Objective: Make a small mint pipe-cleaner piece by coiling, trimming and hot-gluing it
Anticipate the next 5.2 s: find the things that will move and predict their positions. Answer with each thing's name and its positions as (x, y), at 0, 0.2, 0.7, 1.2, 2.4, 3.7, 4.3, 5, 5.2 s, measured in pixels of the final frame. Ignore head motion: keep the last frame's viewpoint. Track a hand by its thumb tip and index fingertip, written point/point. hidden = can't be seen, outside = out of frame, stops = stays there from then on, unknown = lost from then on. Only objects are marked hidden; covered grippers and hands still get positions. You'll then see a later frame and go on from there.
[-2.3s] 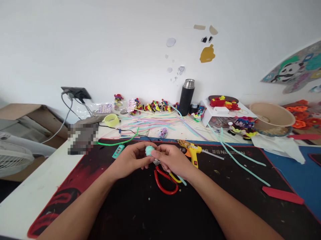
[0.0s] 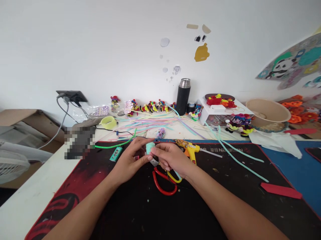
left hand: (153, 154)/(155, 140) (154, 157)/(155, 143) (152, 155)/(152, 144) (151, 156)/(152, 145) (150, 154)/(151, 141) (151, 156)/(153, 145) (150, 154)/(149, 144) stops
right hand: (150, 147)/(153, 156) (147, 151)/(154, 156) (148, 151)/(153, 156) (149, 150)/(156, 155) (149, 149)/(152, 157) (147, 154)/(153, 160) (152, 150)/(154, 157) stops

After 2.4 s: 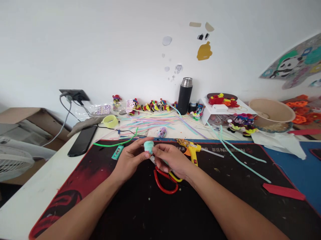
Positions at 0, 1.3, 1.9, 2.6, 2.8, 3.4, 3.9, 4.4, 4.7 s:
left hand: (152, 153)/(152, 139) (152, 155)/(154, 144) (152, 152)/(151, 142) (152, 153)/(152, 144) (152, 152)/(151, 142) (151, 152)/(153, 140) (154, 156)/(156, 142) (155, 156)/(156, 147) (153, 154)/(153, 144)

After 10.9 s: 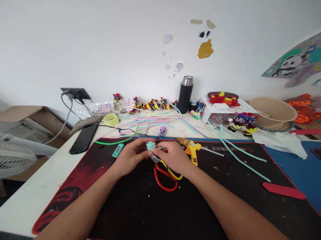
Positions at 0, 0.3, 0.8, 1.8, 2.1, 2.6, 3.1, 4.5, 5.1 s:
mint pipe-cleaner coil: (150, 146) (149, 145) (150, 145) (151, 149) (151, 150) (151, 153) (150, 155) (149, 152) (150, 151)
left hand: (155, 152)/(155, 142) (153, 151)/(153, 141) (154, 151)/(153, 143) (153, 153)/(153, 144) (153, 155)/(153, 149) (153, 157)/(152, 151) (154, 160)/(152, 154) (155, 157)/(148, 152) (150, 153)/(149, 154)
right hand: (151, 149)/(154, 156) (153, 148)/(154, 156) (153, 149)/(153, 156) (153, 150)/(155, 148) (153, 151)/(155, 149) (154, 155)/(156, 152) (153, 157)/(155, 156) (151, 154)/(154, 153) (152, 148)/(153, 148)

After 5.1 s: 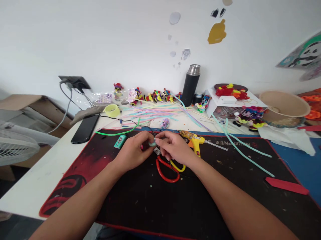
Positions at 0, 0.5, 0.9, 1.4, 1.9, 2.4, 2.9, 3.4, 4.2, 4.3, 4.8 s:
left hand: (153, 145)/(152, 146) (151, 146)/(155, 147) (150, 147)/(157, 148) (151, 148)/(156, 149) (150, 148)/(156, 150) (150, 149)/(154, 150) (156, 148)/(152, 145) (156, 147)/(150, 142) (153, 150)/(152, 144) (153, 151)/(152, 145) (154, 155)/(152, 147)
right hand: (155, 140)/(156, 141) (154, 140)/(157, 141) (157, 144)/(158, 146) (158, 145)/(158, 146) (158, 146)/(159, 148) (158, 146)/(158, 148) (157, 142)/(158, 142) (157, 141)/(157, 143) (155, 148)/(155, 147) (155, 149)/(155, 148) (156, 152)/(156, 150)

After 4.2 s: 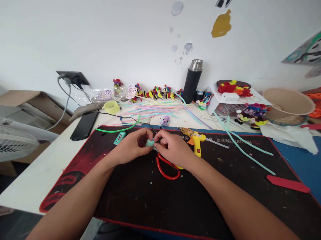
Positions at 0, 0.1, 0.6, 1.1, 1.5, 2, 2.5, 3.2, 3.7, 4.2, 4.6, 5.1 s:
left hand: (154, 147)/(152, 141) (154, 149)/(152, 142) (154, 152)/(152, 144) (152, 150)/(152, 144) (151, 151)/(152, 146) (155, 149)/(150, 142) (154, 144)/(146, 137) (148, 150)/(146, 142) (148, 150)/(148, 142) (148, 147)/(147, 139) (150, 146)/(148, 138) (151, 149)/(148, 142)
right hand: (155, 145)/(156, 144) (155, 146)/(156, 145) (156, 149)/(157, 147) (154, 147)/(155, 146) (154, 149)/(156, 148) (154, 145)/(154, 146) (158, 137)/(156, 137) (152, 143)/(153, 142) (152, 144)/(154, 144) (151, 144)/(153, 142) (152, 143)/(154, 141) (153, 145)/(154, 144)

